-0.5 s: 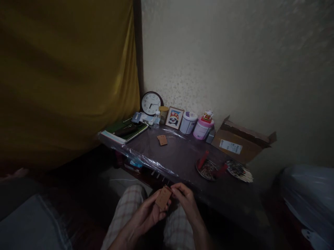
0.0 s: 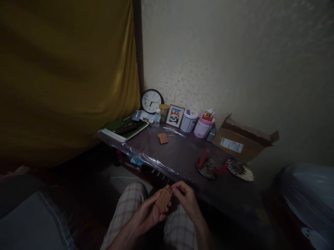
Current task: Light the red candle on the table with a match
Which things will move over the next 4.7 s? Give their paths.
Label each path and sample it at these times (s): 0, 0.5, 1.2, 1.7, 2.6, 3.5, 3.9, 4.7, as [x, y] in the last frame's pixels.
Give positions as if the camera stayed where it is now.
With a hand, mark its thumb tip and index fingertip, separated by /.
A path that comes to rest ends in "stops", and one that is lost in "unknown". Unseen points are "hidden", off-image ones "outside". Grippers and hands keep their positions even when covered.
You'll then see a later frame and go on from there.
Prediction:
small brown matchbox: [164, 198] [163, 200] [161, 202] [162, 205] [161, 192] [162, 189] [164, 187] [164, 185]
wooden matchstick: hidden hidden hidden hidden [176, 194] hidden hidden [188, 184]
left hand: [161, 192]/[169, 191] [160, 192]/[168, 190] [159, 194]/[168, 197] [159, 197]/[168, 195] [158, 189]/[162, 177] [157, 185]/[162, 179] [158, 181]/[162, 176] [163, 187]/[163, 179]
right hand: [173, 187]/[172, 189] [173, 189]/[168, 190] [170, 192]/[166, 196] [170, 196]/[170, 198] [173, 195]/[174, 196] [171, 197]/[170, 200] [171, 195]/[171, 198] [183, 186]/[183, 190]

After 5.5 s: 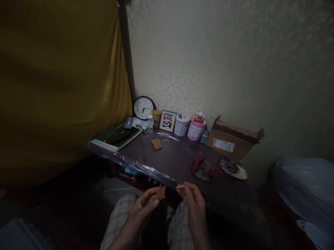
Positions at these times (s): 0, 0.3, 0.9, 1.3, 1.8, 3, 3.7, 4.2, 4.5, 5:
small brown matchbox: [159, 194] [160, 192] [161, 192] [161, 191] [163, 187] [161, 184] [159, 184] [156, 186] stops
wooden matchstick: [180, 186] [173, 189] [168, 189] [168, 189] [172, 187] [169, 181] [180, 173] [188, 170] [191, 169] [193, 168]
left hand: [160, 199]/[161, 190] [159, 197]/[160, 191] [159, 196]/[160, 190] [158, 196]/[160, 191] [159, 190]/[161, 186] [158, 186]/[159, 183] [156, 188]/[158, 184] [153, 190]/[154, 184] stops
right hand: [186, 187]/[183, 186] [177, 192]/[174, 191] [173, 196]/[169, 194] [173, 197]/[168, 194] [177, 194]/[173, 191] [176, 188]/[174, 188] [185, 176]/[183, 176] [193, 173]/[191, 173] [196, 173]/[194, 173] [198, 171]/[196, 172]

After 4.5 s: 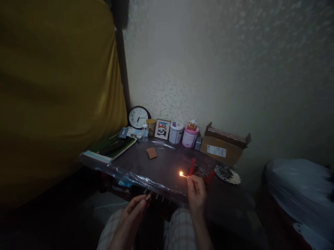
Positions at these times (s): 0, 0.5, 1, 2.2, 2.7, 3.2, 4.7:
wooden matchstick: [185, 176] [186, 175] [189, 174] [201, 164] [202, 161] [200, 160] [198, 159]
right hand: [190, 179]/[188, 180] [191, 178]/[190, 179] [193, 176]/[192, 176] [206, 166]/[206, 167] [206, 162]/[206, 164] [204, 162]/[204, 163] [203, 161]/[202, 162]

